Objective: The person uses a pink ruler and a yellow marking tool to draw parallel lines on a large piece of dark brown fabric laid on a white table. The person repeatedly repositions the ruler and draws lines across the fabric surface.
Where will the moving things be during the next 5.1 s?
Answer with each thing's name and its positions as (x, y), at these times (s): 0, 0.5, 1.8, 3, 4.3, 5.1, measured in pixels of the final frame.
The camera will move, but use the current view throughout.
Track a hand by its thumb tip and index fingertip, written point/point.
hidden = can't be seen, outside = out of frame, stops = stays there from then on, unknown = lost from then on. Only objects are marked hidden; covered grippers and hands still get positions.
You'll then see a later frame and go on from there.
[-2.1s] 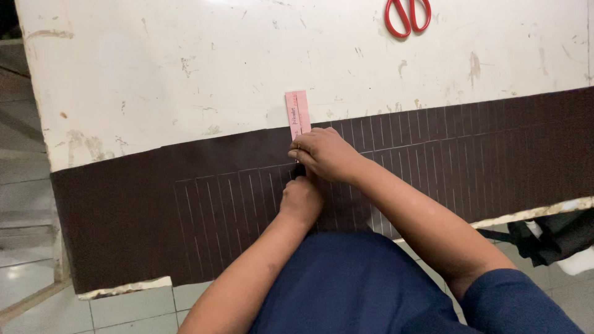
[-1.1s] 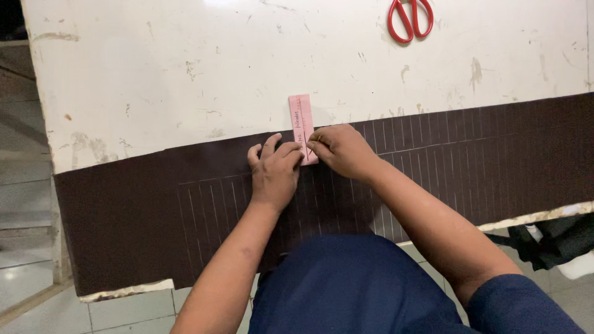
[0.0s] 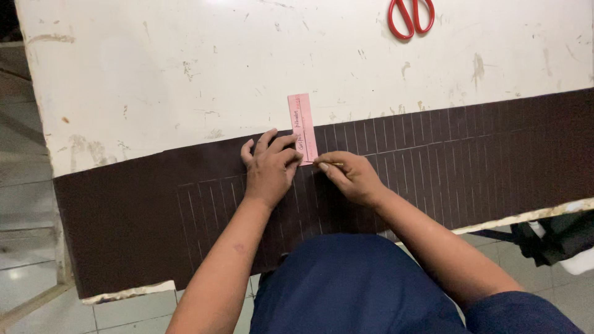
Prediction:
pink paper ruler: (303, 130) (302, 130) (280, 132) (280, 132) (280, 133) (288, 130)
thin yellow marking tool: (329, 164) (321, 169) (318, 147) (318, 149) (316, 152) (284, 152)
left hand: (296, 163)/(298, 160) (298, 160)/(296, 158) (276, 164)/(277, 146) (280, 167)/(277, 149) (277, 164)/(277, 151) (311, 186)/(306, 181)
right hand: (322, 167)/(317, 161) (319, 175)/(312, 168) (315, 154)/(302, 154) (314, 155)/(305, 156) (313, 160)/(303, 161) (278, 158)/(282, 156)

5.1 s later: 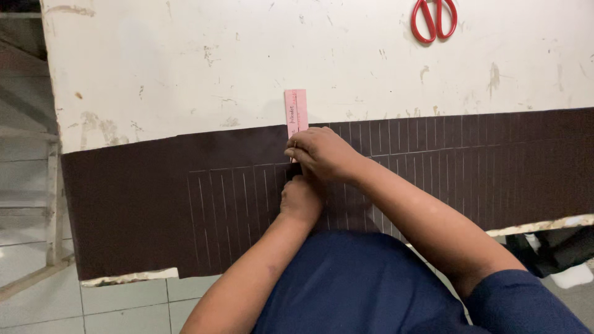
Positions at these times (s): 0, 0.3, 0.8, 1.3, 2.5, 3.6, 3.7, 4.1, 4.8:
pink paper ruler: (297, 125) (299, 126) (299, 125) (298, 126) (297, 126) (273, 120) stops
thin yellow marking tool: (294, 147) (300, 141) (310, 133) (306, 152) (309, 166) hidden hidden hidden hidden
dark brown fabric: (345, 186) (345, 186) (345, 186) (345, 186) (345, 186) (353, 184) (353, 182) (351, 182) (368, 178)
left hand: (315, 184)/(310, 178) (317, 178)/(301, 155) (294, 161)/(298, 155) (297, 162)/(297, 158) (289, 159)/(291, 156) (268, 169)/(265, 145) (252, 176)/(245, 149) (218, 210)/(204, 187) (234, 201)/(222, 177)
right hand: (288, 152)/(292, 151) (288, 144)/(292, 141) (308, 130)/(311, 132) (306, 156)/(306, 153) (313, 175)/(307, 166) (345, 188)/(350, 161) (343, 185)/(350, 160) (339, 174)/(347, 154) (374, 162)/(382, 143)

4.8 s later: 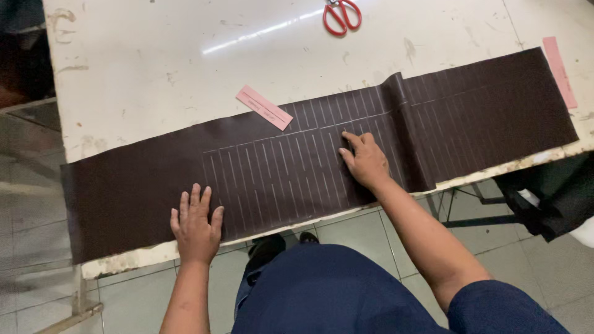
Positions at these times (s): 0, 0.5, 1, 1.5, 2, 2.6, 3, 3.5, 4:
pink paper ruler: (265, 108) (274, 113) (273, 122) (279, 124) stops
thin yellow marking tool: hidden (307, 132) (301, 143) hidden hidden (304, 139) (304, 145) (303, 144) (294, 141)
dark brown fabric: (327, 156) (320, 162) (315, 162) stops
left hand: (221, 207)/(209, 188) (220, 207)/(218, 199) (275, 154)/(271, 131) (272, 151)/(269, 130) (271, 153)/(266, 131) (271, 155)/(266, 133) (272, 154)/(266, 133) (273, 154)/(271, 137) (274, 154)/(272, 138)
right hand: (339, 148)/(343, 130) (297, 134)/(306, 115) (298, 144)/(294, 133) (290, 136)/(285, 120) (293, 140)/(283, 124) (291, 145)/(290, 123) (291, 151)/(288, 134) (295, 149)/(287, 133) (299, 141)/(293, 139)

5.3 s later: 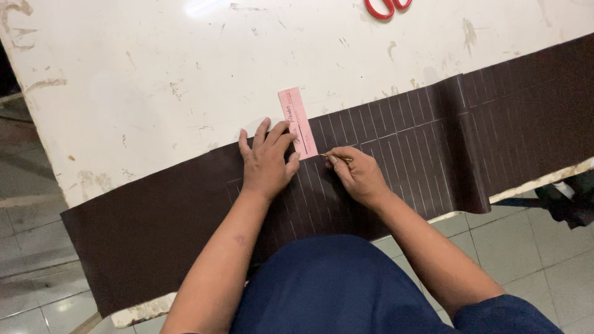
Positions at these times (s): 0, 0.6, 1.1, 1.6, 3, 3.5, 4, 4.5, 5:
pink paper ruler: (298, 123) (299, 123) (301, 123) (303, 122) (295, 124) (277, 129) stops
thin yellow marking tool: (335, 157) (317, 151) (315, 111) (301, 144) (324, 136) (313, 139) (315, 143) stops
left hand: (296, 157)/(294, 138) (300, 156)/(297, 139) (302, 152)/(303, 142) (335, 170)/(333, 168) (288, 166)/(285, 140) (278, 167)/(275, 148) stops
right hand: (333, 159)/(329, 154) (314, 155)/(316, 150) (306, 114)/(308, 108) (299, 150)/(303, 148) (313, 140)/(308, 134) (309, 149)/(297, 140) (309, 152)/(297, 146) stops

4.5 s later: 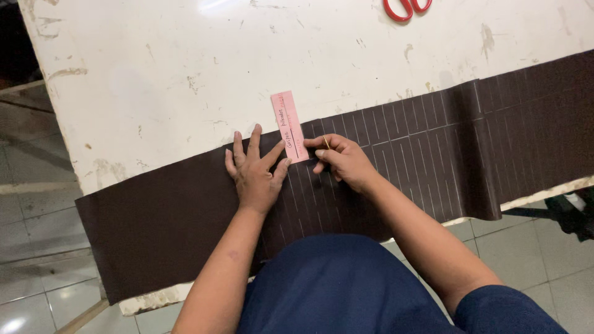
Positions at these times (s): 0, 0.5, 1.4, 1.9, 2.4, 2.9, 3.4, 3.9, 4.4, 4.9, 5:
thin yellow marking tool: (326, 143) (327, 145) (326, 145) (319, 146) (313, 165) (319, 162) (325, 156) (307, 152) (311, 116) (297, 147) (297, 146)
left hand: (290, 162)/(285, 144) (289, 162)/(285, 144) (288, 164)/(284, 148) (290, 161)/(292, 150) (290, 161)/(292, 149) (290, 162)/(292, 151) (292, 162)/(294, 151) (295, 162)/(295, 152) (310, 159)/(304, 152) (329, 173)/(325, 173) (329, 172)/(326, 169)
right hand: (320, 152)/(308, 146) (318, 153)/(307, 146) (319, 154)/(307, 146) (324, 146)/(318, 147) (310, 169)/(306, 162) (320, 166)/(317, 159) (322, 159)/(323, 153) (307, 156)/(308, 151) (302, 122)/(305, 118) (293, 154)/(299, 152) (293, 155)/(298, 152)

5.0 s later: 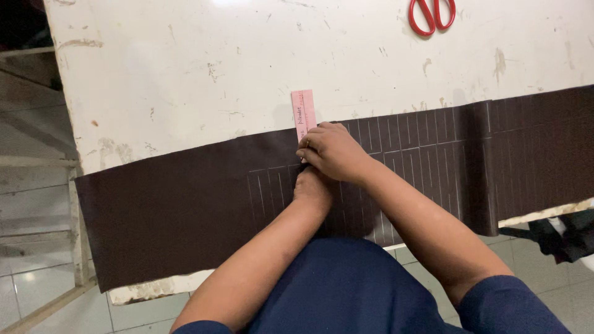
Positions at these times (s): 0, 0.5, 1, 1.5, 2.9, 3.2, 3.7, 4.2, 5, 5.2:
pink paper ruler: (305, 125) (307, 125) (288, 126) (282, 129) (282, 129) (282, 130) (285, 129) stops
thin yellow marking tool: (304, 147) (314, 106) (324, 139) (318, 145) (318, 150) (318, 151) (303, 128) (283, 155) (296, 140) (296, 149)
left hand: (330, 175)/(327, 172) (312, 167)/(302, 149) (285, 164)/(280, 141) (278, 165)/(275, 142) (280, 166)/(276, 143) (281, 166)/(275, 144) (300, 176)/(283, 152) (301, 187)/(295, 188) (284, 160)/(285, 154) (284, 161)/(284, 156)
right hand: (300, 154)/(304, 152) (315, 108)/(316, 108) (319, 147)/(308, 144) (313, 155)/(301, 149) (311, 161)/(300, 150) (312, 163)/(300, 151) (308, 128)/(300, 129) (277, 157)/(280, 154) (292, 136)/(295, 135) (293, 148)/(296, 148)

